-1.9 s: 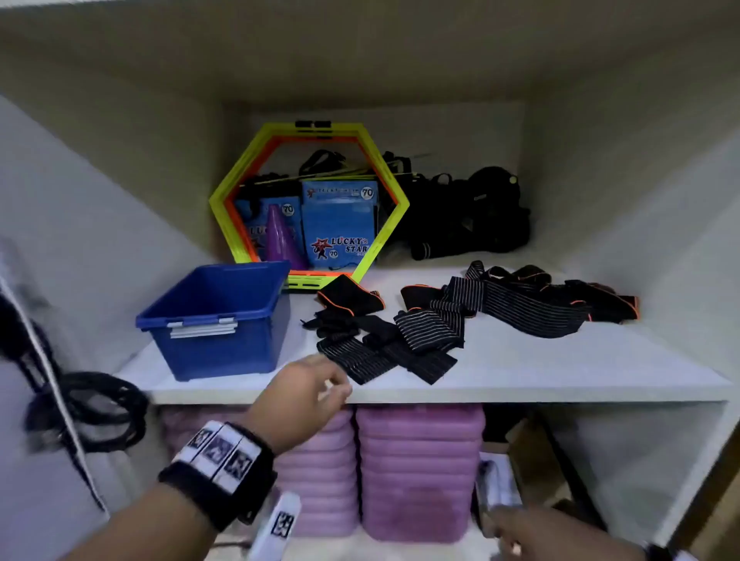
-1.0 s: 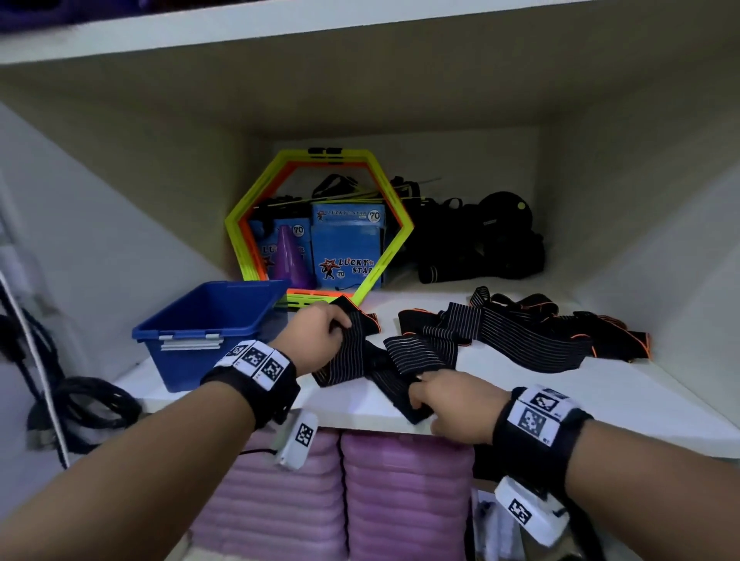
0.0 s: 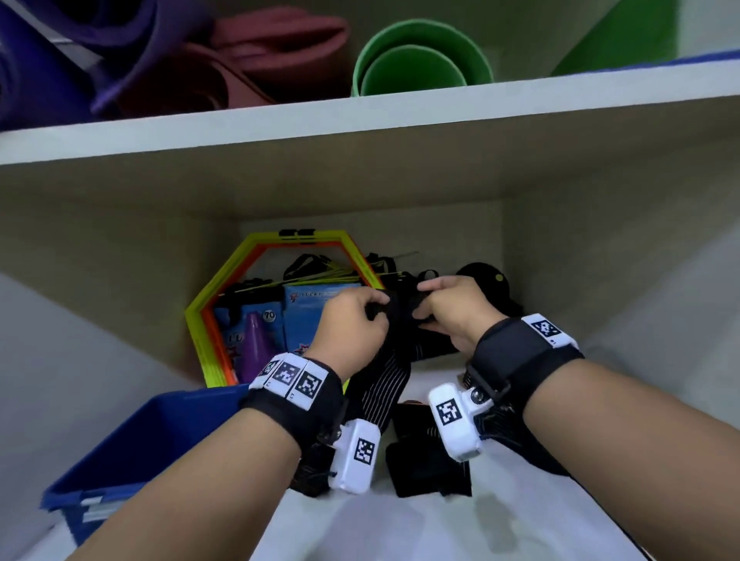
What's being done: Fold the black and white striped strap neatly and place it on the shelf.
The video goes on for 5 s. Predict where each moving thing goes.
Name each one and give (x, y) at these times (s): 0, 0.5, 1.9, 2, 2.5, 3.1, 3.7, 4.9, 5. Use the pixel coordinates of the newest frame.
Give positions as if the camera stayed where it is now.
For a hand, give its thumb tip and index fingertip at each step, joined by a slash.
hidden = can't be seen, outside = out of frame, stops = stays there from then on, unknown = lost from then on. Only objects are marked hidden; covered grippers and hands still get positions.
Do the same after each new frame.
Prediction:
black and white striped strap: (384, 387) (384, 394) (448, 384) (439, 386) (452, 362) (453, 394) (489, 418) (659, 416) (635, 412)
black and white striped strap: (557, 449) (557, 449) (557, 449) (557, 449) (557, 449) (557, 449) (557, 449) (587, 436) (584, 443)
black wrap with orange trim: hidden hidden hidden hidden hidden hidden (347, 418) (525, 402) (494, 409)
left hand: (381, 312)/(388, 296) (417, 323)/(402, 308) (423, 269)/(411, 245) (416, 269)/(406, 243) (437, 275)/(422, 244) (435, 317)/(431, 287) (369, 427)/(358, 428) (544, 432)/(532, 423) (510, 382)/(524, 385)
right hand: (417, 317)/(416, 295) (421, 306)/(417, 297) (468, 251)/(447, 239) (452, 249)/(448, 235) (481, 241)/(493, 209) (449, 295)/(444, 264) (484, 325)/(476, 300) (647, 330)/(639, 300) (620, 324)/(615, 295)

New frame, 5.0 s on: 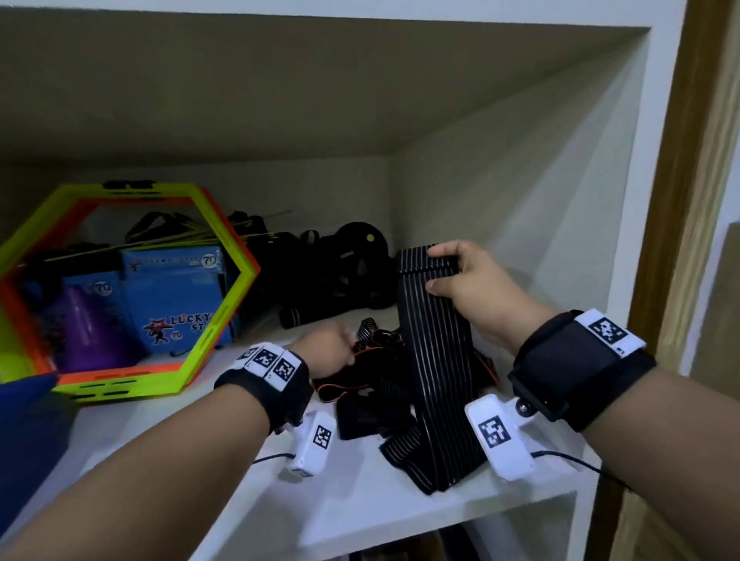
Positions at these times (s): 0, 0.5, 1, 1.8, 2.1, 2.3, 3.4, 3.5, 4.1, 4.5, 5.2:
black and white striped strap: (439, 370) (261, 375) (187, 357) (246, 453) (247, 475) (233, 473) (210, 481) (209, 484) (199, 487) (195, 481) (183, 484)
left hand: (345, 348)/(359, 349) (208, 269)/(195, 253) (172, 282)/(164, 248) (215, 355)/(232, 340) (223, 386)/(236, 375) (227, 388)/(230, 375) (180, 497)/(178, 504) (180, 501)/(180, 508) outside/(184, 560) (161, 546)/(161, 537) outside/(171, 550)
right hand: (428, 286)/(426, 255) (228, 293)/(228, 266) (192, 244)/(181, 226) (247, 496)/(239, 462) (252, 521)/(251, 489) (235, 533)/(242, 496) (242, 491)/(237, 483) (243, 498)/(238, 491) outside/(215, 553) (222, 529)/(233, 502) outside/(210, 540)

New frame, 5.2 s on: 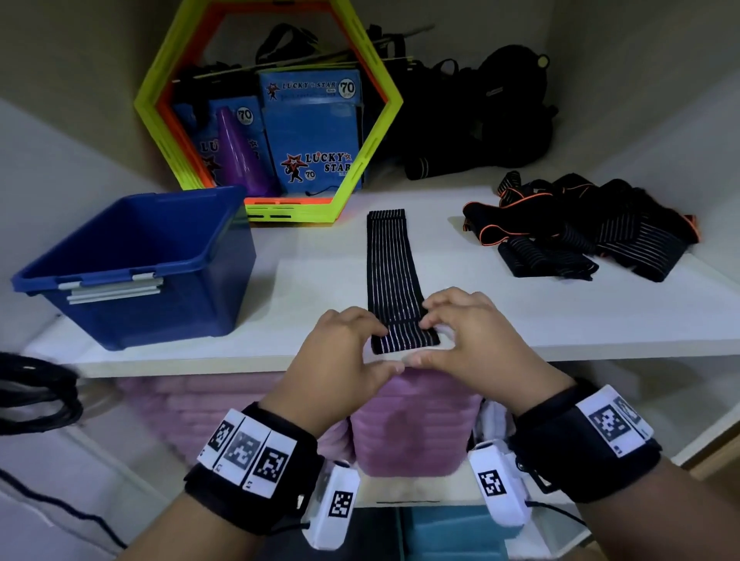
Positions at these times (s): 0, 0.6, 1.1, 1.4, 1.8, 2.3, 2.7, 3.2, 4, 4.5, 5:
black and white striped strap: (395, 283) (403, 284) (411, 285) (413, 280) (413, 286) (414, 289) (417, 287) (418, 293) stops
left hand: (402, 362)/(388, 331) (385, 323)/(380, 316) (401, 334)/(400, 334) (391, 343)/(388, 304) (393, 318)/(391, 313) (400, 328)/(400, 332) (389, 329)/(388, 308) (395, 323)/(405, 306) (397, 306)/(378, 346) (411, 318)/(413, 323) (392, 308)/(384, 302)
right hand: (409, 356)/(419, 330) (439, 322)/(445, 309) (437, 327)/(435, 335) (437, 334)/(443, 311) (439, 317)/(441, 318) (424, 343)/(433, 317) (443, 315)/(447, 300) (439, 313)/(445, 311) (450, 305)/(482, 336) (445, 311)/(447, 316) (443, 310)/(466, 333)

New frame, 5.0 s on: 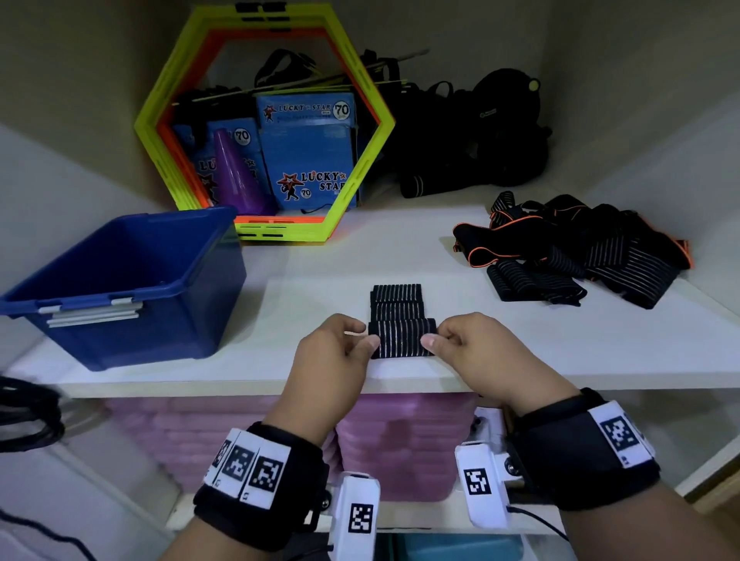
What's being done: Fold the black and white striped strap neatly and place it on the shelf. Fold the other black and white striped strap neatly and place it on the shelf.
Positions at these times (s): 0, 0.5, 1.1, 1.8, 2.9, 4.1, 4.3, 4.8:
black and white striped strap: (400, 324) (398, 339) (399, 333) (406, 341) (263, 324) hidden hidden hidden
black and white striped strap: (594, 267) (594, 267) (594, 267) (594, 267) (594, 267) (591, 260) (580, 254) (534, 284)
black wrap with orange trim: (494, 242) (494, 242) (494, 242) (494, 242) (494, 242) (541, 222) (500, 237) (500, 237)
left hand: (373, 334)/(365, 327) (374, 340)/(383, 345) (379, 354)/(375, 327) (371, 321)/(369, 342) (268, 346)/(260, 321) (535, 231)/(531, 235) (516, 202)/(505, 213) (447, 275)/(454, 257)
right hand: (424, 336)/(447, 360) (424, 335)/(424, 329) (434, 342)/(420, 323) (437, 335)/(447, 335) (296, 323)/(290, 302) (646, 234)/(649, 228) (604, 217)/(620, 217) (562, 237)/(555, 245)

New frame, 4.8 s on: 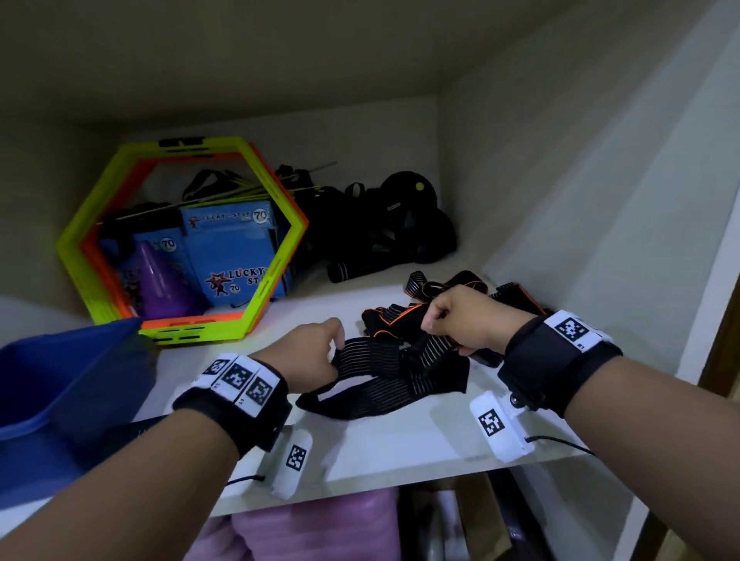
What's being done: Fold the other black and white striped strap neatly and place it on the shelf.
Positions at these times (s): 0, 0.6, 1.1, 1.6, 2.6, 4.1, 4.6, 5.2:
black and white striped strap: (399, 372) (429, 350) (408, 318) (379, 211) (293, 250) (288, 289) (274, 275) (315, 369)
left hand: (333, 369)/(339, 350) (359, 302)/(373, 292) (312, 157)/(322, 146) (279, 139)/(280, 114) (259, 133)/(243, 125) (241, 150)/(243, 97) (236, 172)/(238, 126) (277, 267)/(281, 252)
right hand: (428, 323)/(425, 330) (446, 282)/(442, 284) (418, 111)/(428, 121) (371, 79)/(384, 95) (297, 135)/(308, 143) (299, 261)/(306, 249) (270, 303)/(281, 274) (332, 408)/(324, 380)

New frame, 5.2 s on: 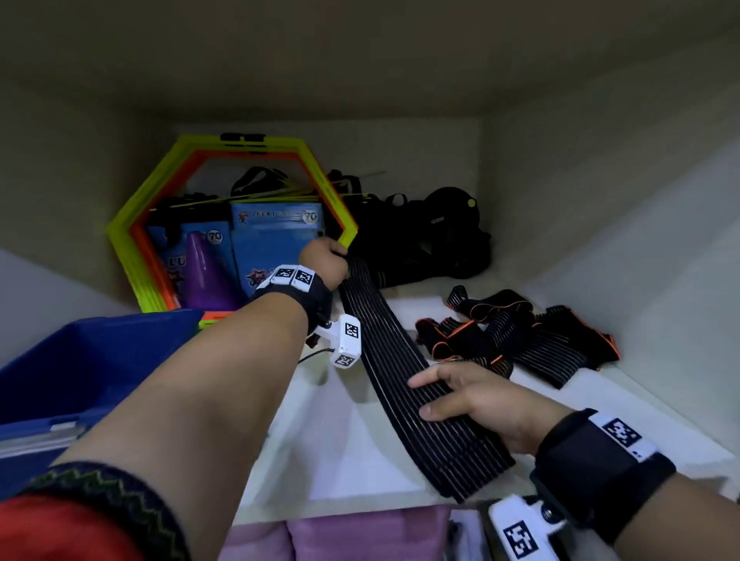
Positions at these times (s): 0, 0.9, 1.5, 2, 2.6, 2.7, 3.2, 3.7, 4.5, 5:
black and white striped strap: (402, 376) (395, 418) (380, 424) (377, 427) (378, 406) (379, 398) (378, 391) (376, 394) (371, 405) (366, 408)
left hand: (342, 269)/(346, 255) (354, 358)/(342, 366) (362, 407)/(366, 409) (368, 403)/(370, 396) (379, 380)/(372, 346) (378, 374)/(371, 341) (383, 352)/(370, 346) (367, 448)/(361, 431) (356, 456)/(352, 473) (354, 459)/(353, 464)
right hand: (425, 417)/(409, 388) (422, 415)/(425, 414) (411, 442)/(408, 426) (395, 473)/(393, 444) (397, 447)/(394, 434) (400, 442)/(395, 431) (399, 448)/(397, 427) (394, 459)/(397, 432) (405, 456)/(411, 436) (394, 452)/(395, 429)

